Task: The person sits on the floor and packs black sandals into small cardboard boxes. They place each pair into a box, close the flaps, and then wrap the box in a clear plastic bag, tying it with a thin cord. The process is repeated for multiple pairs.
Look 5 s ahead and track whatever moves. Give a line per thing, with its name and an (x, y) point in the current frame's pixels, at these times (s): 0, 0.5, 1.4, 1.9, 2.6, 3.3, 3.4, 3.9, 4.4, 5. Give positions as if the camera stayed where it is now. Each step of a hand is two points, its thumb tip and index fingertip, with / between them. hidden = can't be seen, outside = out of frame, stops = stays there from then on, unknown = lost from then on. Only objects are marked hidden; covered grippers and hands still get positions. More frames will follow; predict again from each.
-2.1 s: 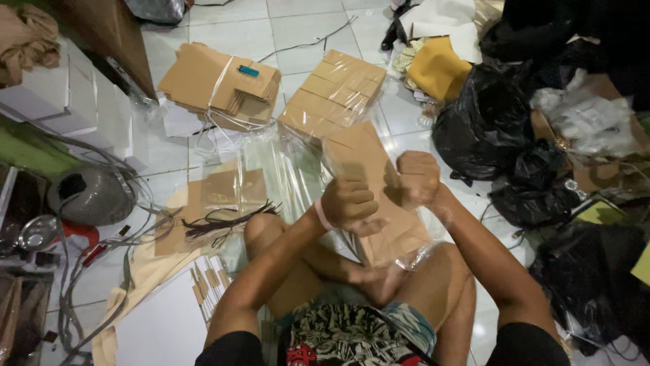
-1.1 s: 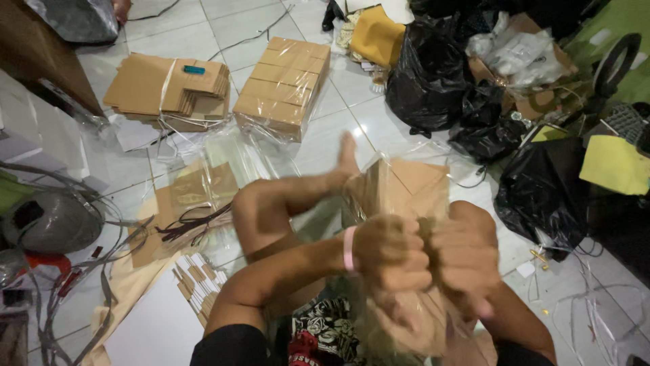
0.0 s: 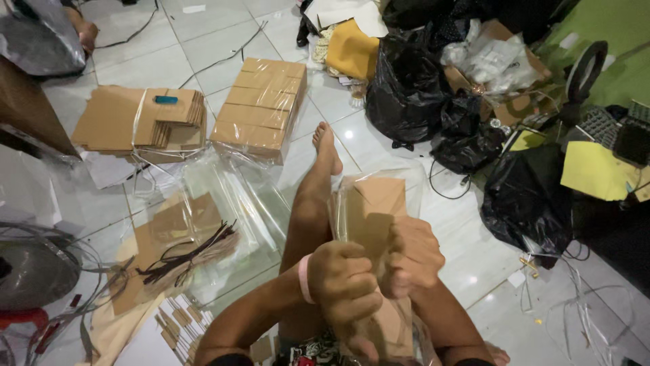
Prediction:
stack of brown cardboard boxes in a clear plastic bag: (374, 259) (380, 260) (369, 262) (367, 261) (365, 253) (368, 235) (369, 236) (367, 238) (374, 237) (375, 234)
left hand: (379, 353)/(360, 296) (358, 278)/(352, 265) (426, 259)/(394, 247) (398, 247)/(383, 242) (361, 258)/(363, 245) (367, 235)/(365, 230) (368, 238)/(368, 228) (370, 236)/(370, 230) (379, 238)/(375, 236) (382, 236)/(379, 223)
right hand: (394, 267)/(395, 266) (343, 283)/(354, 276) (352, 269)/(327, 257) (372, 289)/(348, 272) (375, 231)/(373, 232) (377, 233)/(373, 220) (385, 248)/(375, 228) (385, 245)/(384, 243) (394, 225)/(389, 223) (395, 226)/(390, 235)

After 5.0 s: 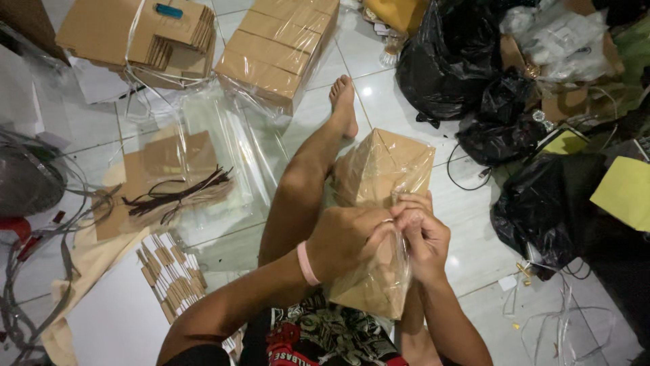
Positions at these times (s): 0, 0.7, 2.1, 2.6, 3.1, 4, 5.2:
stack of brown cardboard boxes in a clear plastic bag: (381, 222) (378, 225) (375, 214) (374, 216) (369, 211) (270, 208) (278, 8)
left hand: (389, 229)/(389, 212) (361, 204)/(369, 196) (365, 210)/(367, 204) (366, 208)/(370, 206) (364, 195)/(373, 193) (197, 204)/(182, 183) (272, 166)/(269, 161)
right hand: (405, 217)/(396, 225) (403, 245)/(396, 253) (380, 216)/(377, 196) (378, 231)/(378, 214) (389, 197)/(390, 195) (358, 199)/(358, 197) (426, 296)/(425, 295)

